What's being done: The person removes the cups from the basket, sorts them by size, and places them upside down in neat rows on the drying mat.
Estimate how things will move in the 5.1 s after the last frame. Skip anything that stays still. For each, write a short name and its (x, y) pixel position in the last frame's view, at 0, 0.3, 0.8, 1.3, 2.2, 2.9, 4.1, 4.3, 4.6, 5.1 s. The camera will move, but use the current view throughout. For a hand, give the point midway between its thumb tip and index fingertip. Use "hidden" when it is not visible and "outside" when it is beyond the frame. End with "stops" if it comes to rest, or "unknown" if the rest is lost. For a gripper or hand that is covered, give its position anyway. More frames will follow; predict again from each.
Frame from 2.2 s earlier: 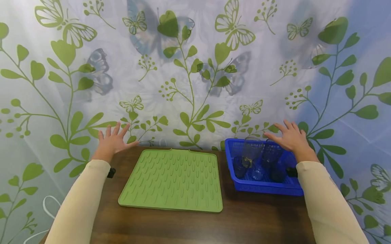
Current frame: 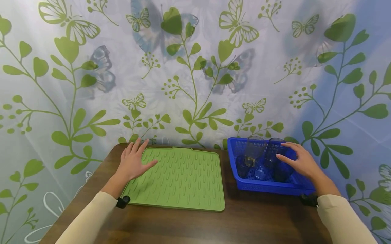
small dark gray glass: (282, 171) (282, 171) (282, 171) (282, 171) (282, 171) (282, 172) (285, 167) (284, 166) (279, 165) (260, 166)
left hand: (154, 151) (156, 154) (160, 161) (166, 168) (182, 179) unknown
right hand: (283, 150) (286, 154) (289, 160) (290, 164) (287, 168) (288, 170) (286, 163) (284, 162) (278, 161) (257, 163)

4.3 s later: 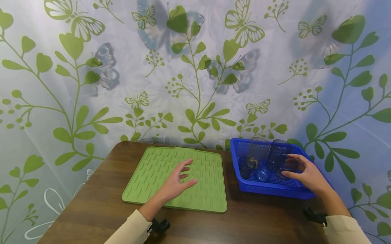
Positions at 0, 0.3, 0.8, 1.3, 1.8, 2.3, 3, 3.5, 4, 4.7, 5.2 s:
small dark gray glass: (288, 168) (283, 167) (264, 167) (247, 170) (230, 173) (220, 174) (219, 174) (215, 172) (211, 173) (210, 175) (207, 174)
left hand: (198, 170) (200, 170) (207, 171) (214, 174) (218, 173) (220, 172) (220, 172) (214, 170) (208, 171) (206, 174) (201, 174)
right hand: (288, 164) (282, 163) (261, 165) (245, 169) (233, 173) (224, 175) (220, 176) (220, 170) (218, 172) (214, 174) (211, 174)

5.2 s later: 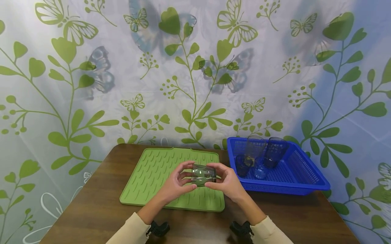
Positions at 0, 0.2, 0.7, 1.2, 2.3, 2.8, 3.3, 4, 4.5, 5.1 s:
small dark gray glass: (204, 175) (202, 174) (196, 173) (190, 171) (180, 163) (176, 160) (172, 157) (165, 155) (161, 154) (158, 155)
left hand: (198, 174) (191, 176) (170, 177) (153, 181) (137, 190) stops
right hand: (208, 174) (206, 173) (200, 173) (195, 169) (186, 162) (182, 158) (177, 155) (169, 153) (165, 151) (159, 152)

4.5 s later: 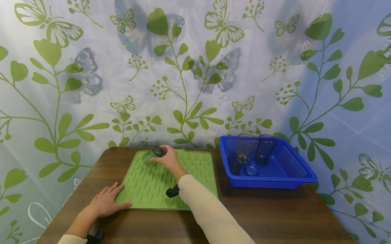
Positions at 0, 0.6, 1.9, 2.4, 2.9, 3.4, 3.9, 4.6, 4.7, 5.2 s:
small dark gray glass: (153, 156) (150, 156) (146, 158) stops
right hand: (157, 152) (151, 153) (148, 155) (148, 155) (151, 155) (159, 155) (169, 154) (195, 158) (200, 159) (227, 158)

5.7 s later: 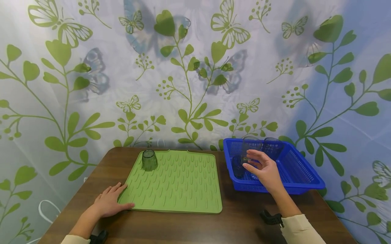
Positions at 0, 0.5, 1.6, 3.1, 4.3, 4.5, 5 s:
right hand: (250, 158) (260, 155) (264, 158) (263, 164) stops

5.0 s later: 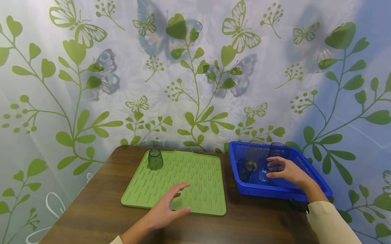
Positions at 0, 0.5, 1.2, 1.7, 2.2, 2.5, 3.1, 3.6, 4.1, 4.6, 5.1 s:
small clear bluish glass: (266, 171) (263, 168) (256, 166) (244, 168) (230, 169) (224, 169) (217, 171) (216, 171) (215, 171) (212, 169) (210, 170)
left hand: (193, 197) (195, 190) (201, 181) (206, 176) (209, 173) (211, 171) (212, 170) (213, 169) (213, 170) (209, 169) (206, 170)
right hand: (270, 167) (268, 165) (259, 163) (245, 165) (234, 168) (227, 170) (219, 171) (216, 172) (214, 173) (216, 169) (216, 169)

